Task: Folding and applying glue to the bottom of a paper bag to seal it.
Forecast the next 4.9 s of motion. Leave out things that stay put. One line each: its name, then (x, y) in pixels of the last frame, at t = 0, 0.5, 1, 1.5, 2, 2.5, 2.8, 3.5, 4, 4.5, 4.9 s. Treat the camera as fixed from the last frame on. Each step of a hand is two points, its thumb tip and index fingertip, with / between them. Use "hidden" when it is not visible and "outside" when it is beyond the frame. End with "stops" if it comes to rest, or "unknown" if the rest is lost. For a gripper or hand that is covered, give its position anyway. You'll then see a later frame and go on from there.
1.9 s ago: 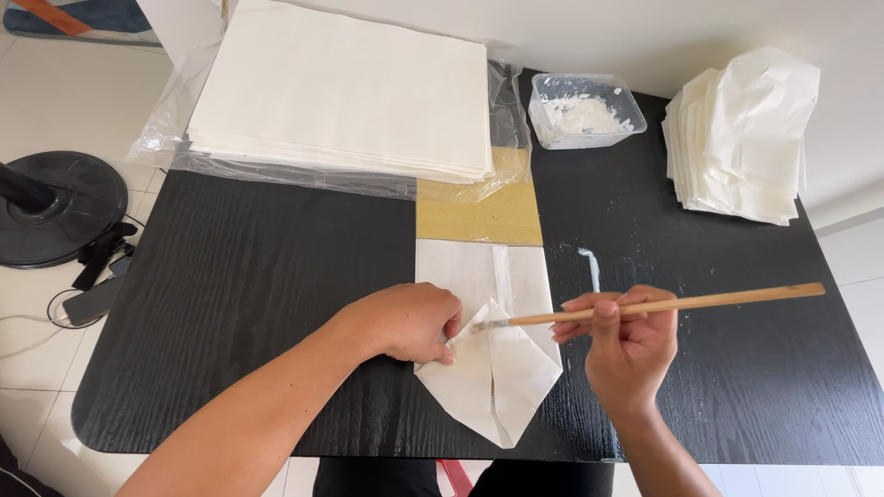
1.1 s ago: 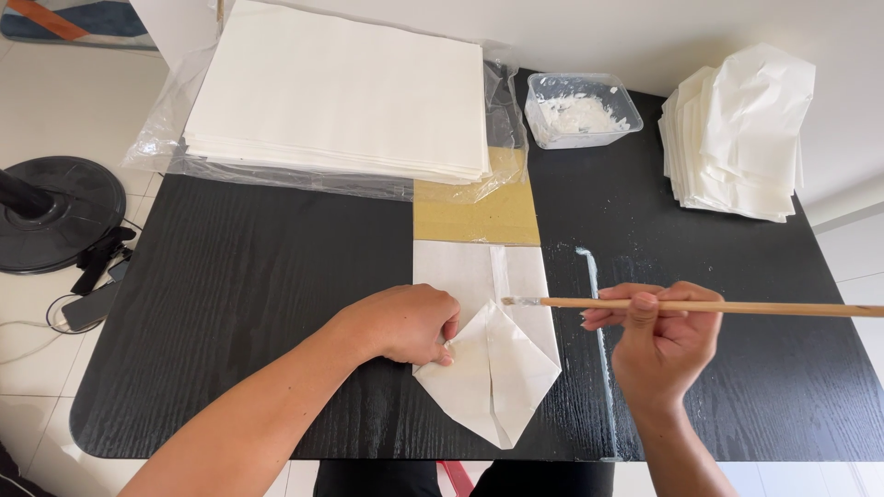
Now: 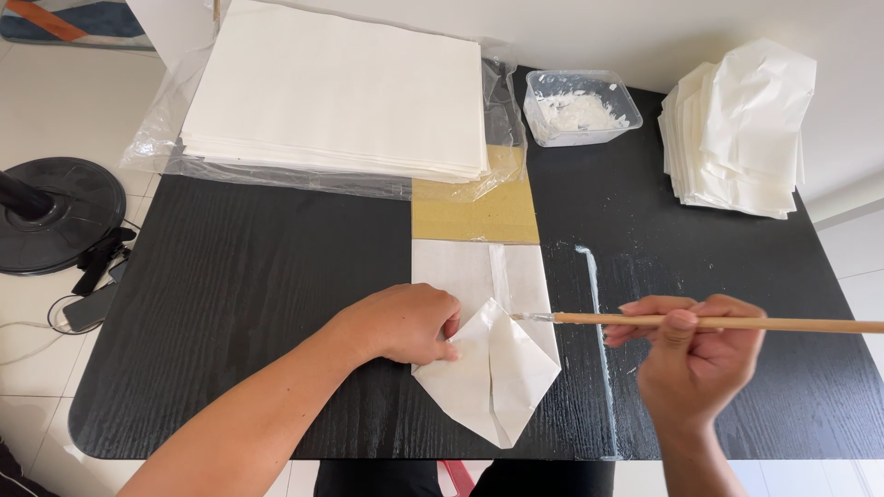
wooden glue brush: (704, 323) (702, 334) (722, 348) (708, 311) (697, 304) (667, 284) (689, 277) (648, 264) (697, 270) (701, 262) (693, 273)
left hand: (454, 358)/(443, 341) (468, 339)/(448, 346) (465, 338)/(449, 344) (466, 340)/(446, 345) (458, 343)/(447, 347) (462, 355)/(448, 348) (466, 355)/(444, 343) stops
right hand: (681, 306)/(696, 316) (667, 326)/(671, 327) (705, 341)/(712, 339) (623, 305)/(615, 315) (641, 300)/(642, 294) (580, 280)/(583, 281) (608, 294)/(606, 290) (574, 283)/(581, 280) (609, 286)/(610, 284) (617, 278)/(617, 279) (609, 279)/(613, 291)

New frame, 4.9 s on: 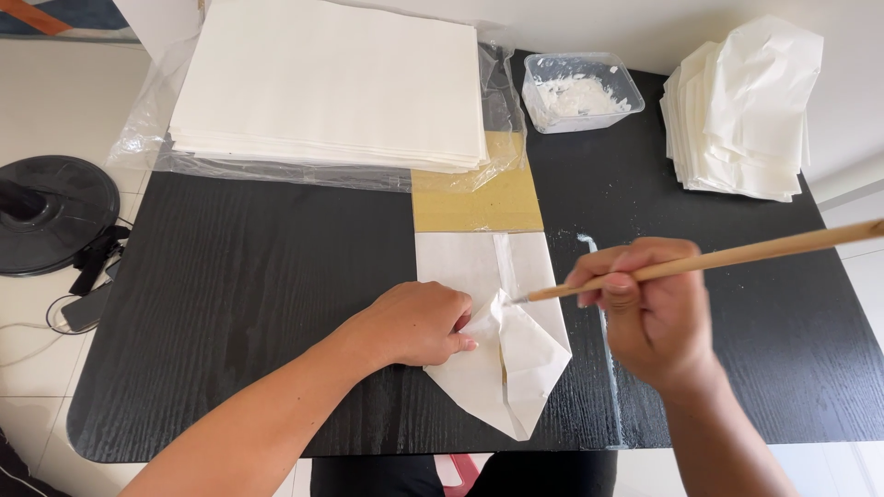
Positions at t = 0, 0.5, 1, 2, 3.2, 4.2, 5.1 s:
wooden glue brush: (702, 262) (723, 302) (748, 334) (730, 350) (649, 390) (688, 336) (730, 319)
left hand: (471, 345)/(448, 337) (497, 329)/(474, 323) (501, 333)/(509, 319) (496, 313)/(511, 322) (490, 315)/(502, 300) (512, 286)/(528, 311) (497, 265)/(511, 277)
right hand: (615, 270)/(618, 282) (713, 293)/(717, 297) (748, 325)/(748, 319) (666, 344)/(688, 335) (556, 373)/(582, 353) (674, 321)/(662, 323) (713, 303)/(712, 304)

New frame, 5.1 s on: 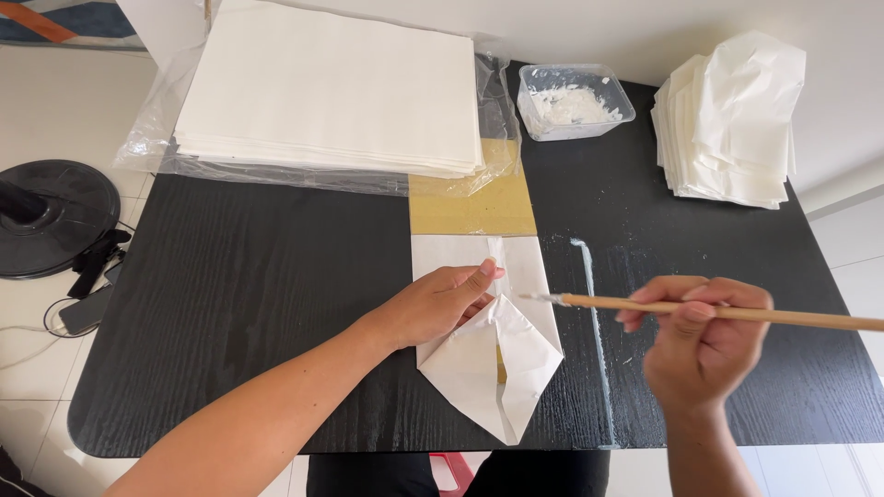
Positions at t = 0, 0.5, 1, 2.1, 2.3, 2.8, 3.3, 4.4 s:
wooden glue brush: (711, 312) (715, 266) (669, 111) (599, 140) (599, 140) (599, 140) (599, 140) (650, 94)
white paper bag with folded bottom: (486, 333) (490, 330) (488, 328) (480, 332) (480, 332) (465, 336) (466, 335) (475, 337)
left hand: (491, 264)/(506, 277) (497, 268)/(509, 282) (470, 343)/(514, 285) (477, 452)/(502, 361) (470, 440)/(498, 352) (459, 412)/(478, 374) (472, 378)/(475, 359) (464, 427)/(483, 383)
right hand: (698, 299)/(697, 301) (709, 260)/(702, 257) (649, 102)/(636, 100) (607, 298)/(610, 245) (523, 397)/(515, 322) (482, 434)/(488, 359) (487, 384)/(492, 353) (662, 86)/(652, 90)

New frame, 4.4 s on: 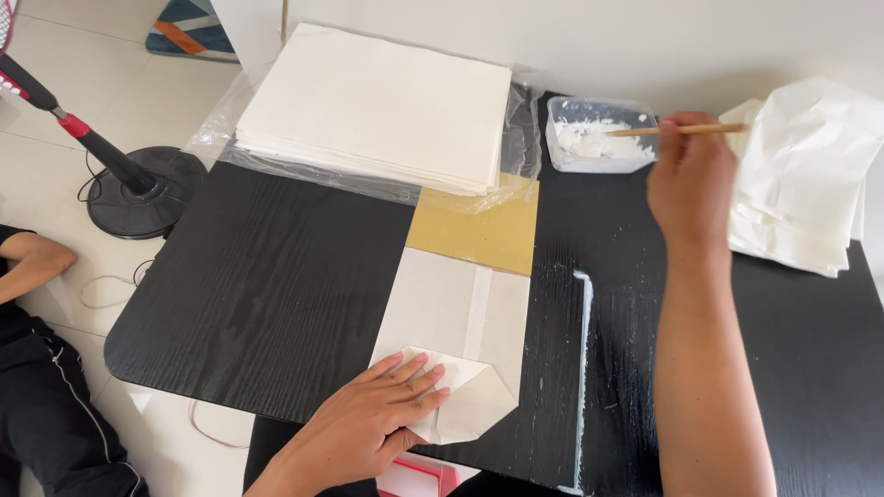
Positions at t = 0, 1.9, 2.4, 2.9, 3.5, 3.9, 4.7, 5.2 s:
wooden glue brush: (663, 130) (664, 130) (717, 152) (764, 187) (711, 382) (652, 428) (658, 422) (634, 425)
white paper bag with folded bottom: (449, 345) hidden hidden (472, 342) (463, 334) stops
right hand: (672, 123)/(666, 126) (672, 122)/(664, 130) (770, 149)/(742, 153) (875, 171)/(819, 174) (684, 376)/(688, 360) (599, 423)/(590, 405) (615, 417)/(605, 401) (588, 425)/(571, 418)

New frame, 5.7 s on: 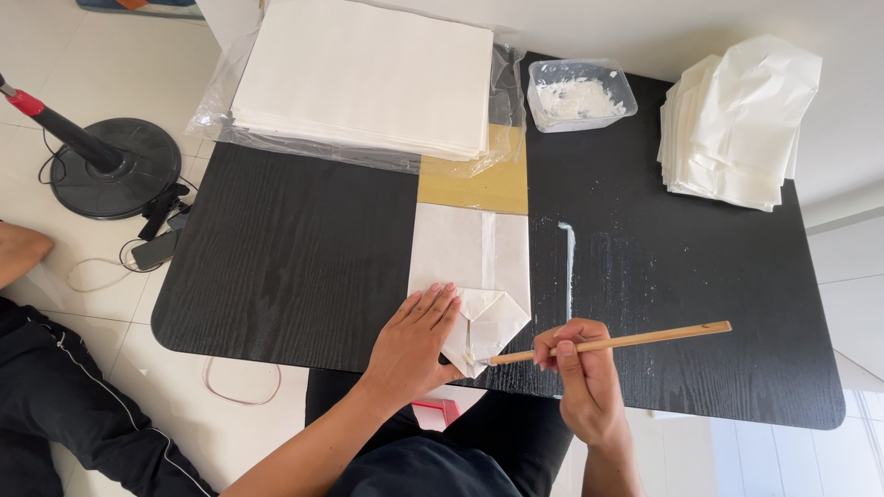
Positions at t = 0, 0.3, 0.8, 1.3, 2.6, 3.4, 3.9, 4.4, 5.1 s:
wooden glue brush: (602, 344) (607, 353) (610, 358) (646, 360) (625, 341) (598, 406) (584, 455) (633, 479) (631, 469)
white paper bag with folded bottom: (470, 286) (469, 286) (469, 286) (469, 287) (468, 285) (469, 289) (469, 302) stops
left hand: (466, 368)/(458, 297) (468, 363)/(458, 299) (470, 367)/(459, 297) (469, 363)/(458, 298) (465, 370)/(467, 302) (457, 401)/(469, 307) (452, 388)/(467, 320) (451, 384)/(465, 323) (445, 378)/(464, 323)
right hand: (566, 346)/(556, 343) (573, 358)/(562, 353) (574, 358)/(563, 355) (616, 358)/(605, 352) (599, 334)/(598, 334) (560, 401)/(546, 392) (548, 439)/(535, 428) (628, 470)/(623, 461) (593, 437)/(589, 433)

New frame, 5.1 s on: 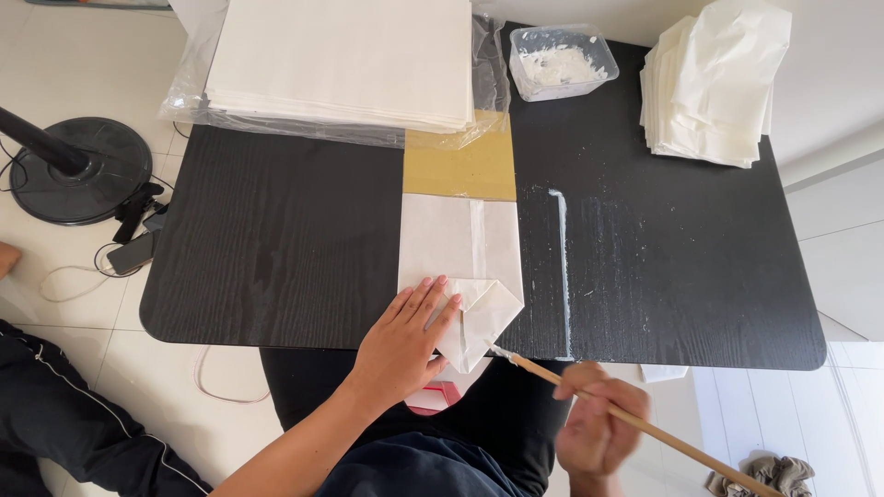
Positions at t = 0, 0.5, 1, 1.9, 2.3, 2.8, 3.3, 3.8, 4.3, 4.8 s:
wooden glue brush: (635, 421) (624, 423) (631, 413) (583, 406) (589, 380) (598, 392) (586, 395) (565, 365) (592, 349) (584, 335)
left hand: (445, 355)/(460, 298) (443, 358)/(457, 297) (446, 363)/(454, 311) (445, 362)/(449, 295) (442, 359)/(449, 290) (440, 365)/(452, 287) (438, 366)/(449, 289) (436, 369)/(443, 286) stops
right hand: (596, 395)/(592, 392) (607, 409)/(600, 410) (599, 397)/(586, 392) (544, 390)/(527, 386) (557, 364)/(544, 357) (564, 382)/(548, 380) (557, 383)/(543, 379) (538, 357)/(530, 351) (562, 346)/(555, 336) (557, 331)/(548, 329)

